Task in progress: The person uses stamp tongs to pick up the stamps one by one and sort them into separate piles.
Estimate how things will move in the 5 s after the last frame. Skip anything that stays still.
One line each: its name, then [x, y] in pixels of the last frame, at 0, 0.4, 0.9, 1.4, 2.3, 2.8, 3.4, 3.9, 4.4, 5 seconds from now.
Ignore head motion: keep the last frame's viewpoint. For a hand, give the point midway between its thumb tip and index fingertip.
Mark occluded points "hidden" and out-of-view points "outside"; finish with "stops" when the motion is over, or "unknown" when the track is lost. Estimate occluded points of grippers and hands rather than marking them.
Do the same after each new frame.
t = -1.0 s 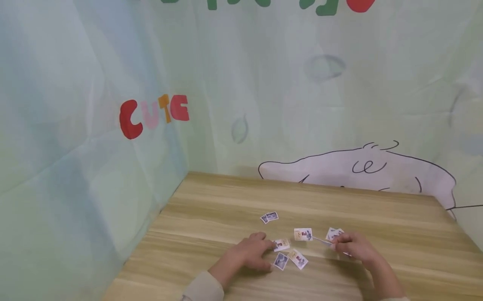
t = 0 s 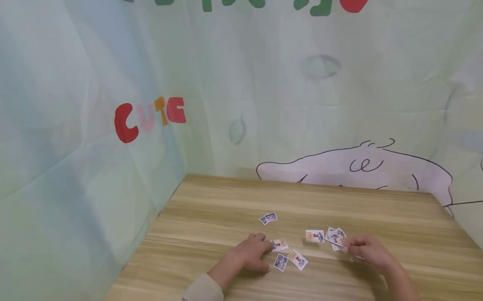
metal stamp tongs: [340, 245] [346, 245] [358, 248] [371, 250] [371, 252] [375, 250] [361, 253] [348, 254] [337, 252] [325, 249]
orange and white stamp: [315, 236] [321, 236] [334, 236] [346, 238] stops
right hand: [333, 246] [342, 248] [355, 250] [367, 253] [366, 254] [370, 254] [357, 256] [342, 255] [331, 253] [320, 250]

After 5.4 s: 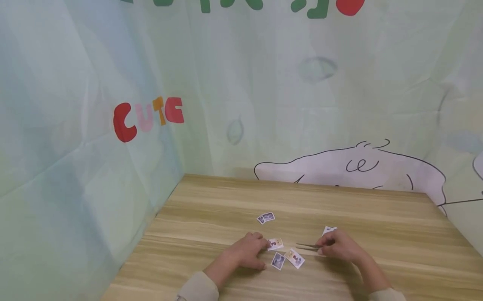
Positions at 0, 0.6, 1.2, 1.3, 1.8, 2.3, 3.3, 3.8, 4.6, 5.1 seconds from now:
metal stamp tongs: [312, 247] [303, 245] [297, 245] [296, 244] [295, 244] [295, 242] [314, 243] [321, 243] [337, 247] [343, 249]
orange and white stamp: [275, 244] [275, 244] [275, 244] [275, 244] [276, 243] [276, 241] [294, 240] [301, 239] [317, 241] [323, 241]
left hand: [259, 255] [259, 254] [259, 255] [259, 255] [259, 255] [260, 255] [268, 265] [274, 265] stops
right hand: [307, 247] [299, 245] [293, 244] [292, 244] [290, 242] [290, 243] [311, 244] [318, 246] [334, 250] [340, 252]

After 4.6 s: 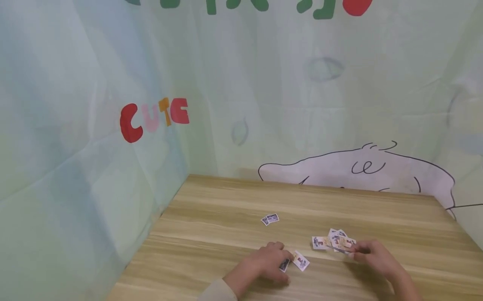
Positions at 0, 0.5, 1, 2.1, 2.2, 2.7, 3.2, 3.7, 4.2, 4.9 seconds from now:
metal stamp tongs: [343, 249] [348, 251] [353, 251] [353, 252] [353, 252] [357, 255] [348, 258] [338, 261] [333, 268] [325, 265]
orange and white stamp: [321, 242] [328, 243] stops
right hand: [339, 253] [346, 255] [351, 254] [348, 255] [349, 255] [353, 258] [345, 261] [334, 265] [330, 269] [322, 268]

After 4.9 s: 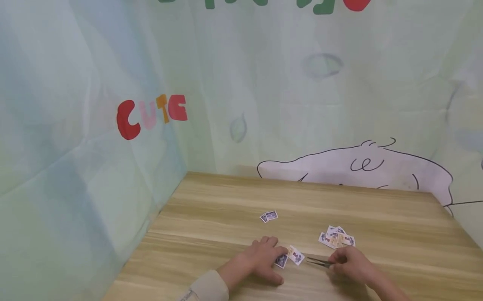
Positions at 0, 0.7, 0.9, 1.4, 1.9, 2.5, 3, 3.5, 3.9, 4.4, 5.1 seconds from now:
metal stamp tongs: [322, 263] [318, 262] [317, 261] [318, 258] [320, 256] [330, 253] [339, 249] [344, 244] [347, 242] [348, 244] [351, 246]
orange and white stamp: [295, 255] [295, 255] [295, 256] [297, 252] [298, 248] [307, 243] [317, 238] [324, 233] stops
left hand: [276, 265] [276, 264] [276, 264] [275, 261] [269, 267] [265, 273] [264, 273] [265, 268] stops
right hand: [319, 265] [314, 263] [314, 262] [315, 261] [317, 258] [326, 255] [336, 252] [342, 247] [344, 245] [344, 246] [346, 250]

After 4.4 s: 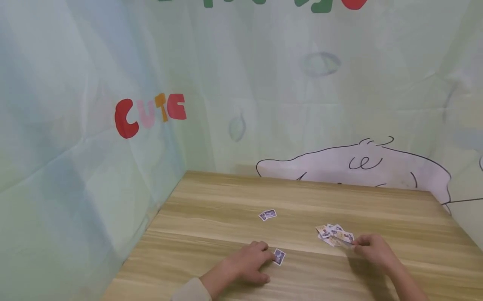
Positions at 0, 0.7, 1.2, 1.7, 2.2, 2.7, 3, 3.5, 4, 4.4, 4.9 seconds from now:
metal stamp tongs: [346, 242] [349, 244] [336, 246] [324, 250] [315, 252] [306, 251] [303, 253] [297, 252] [295, 251] [296, 252] [293, 236]
small purple stamp: [278, 257] [278, 257] [278, 257] [278, 257] [278, 257] [278, 257] [278, 257] [278, 257] [276, 253] [276, 251] [275, 233]
left hand: [263, 266] [263, 266] [262, 268] [264, 270] [264, 270] [263, 269] [263, 270] [263, 270] [263, 270] [262, 269] [254, 250]
right hand: [342, 244] [344, 248] [333, 250] [320, 253] [310, 254] [302, 253] [299, 253] [293, 253] [291, 252] [292, 251] [291, 237]

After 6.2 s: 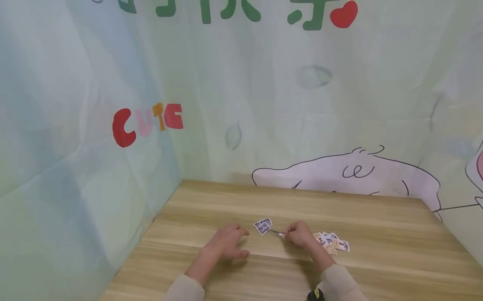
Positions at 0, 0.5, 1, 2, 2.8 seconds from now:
metal stamp tongs: [280, 233] [282, 231] [290, 232] [309, 248] [333, 262]
left hand: [240, 241] [243, 242] [241, 245] [231, 247] [219, 250]
right hand: [276, 234] [277, 233] [286, 236] [304, 254] [326, 269]

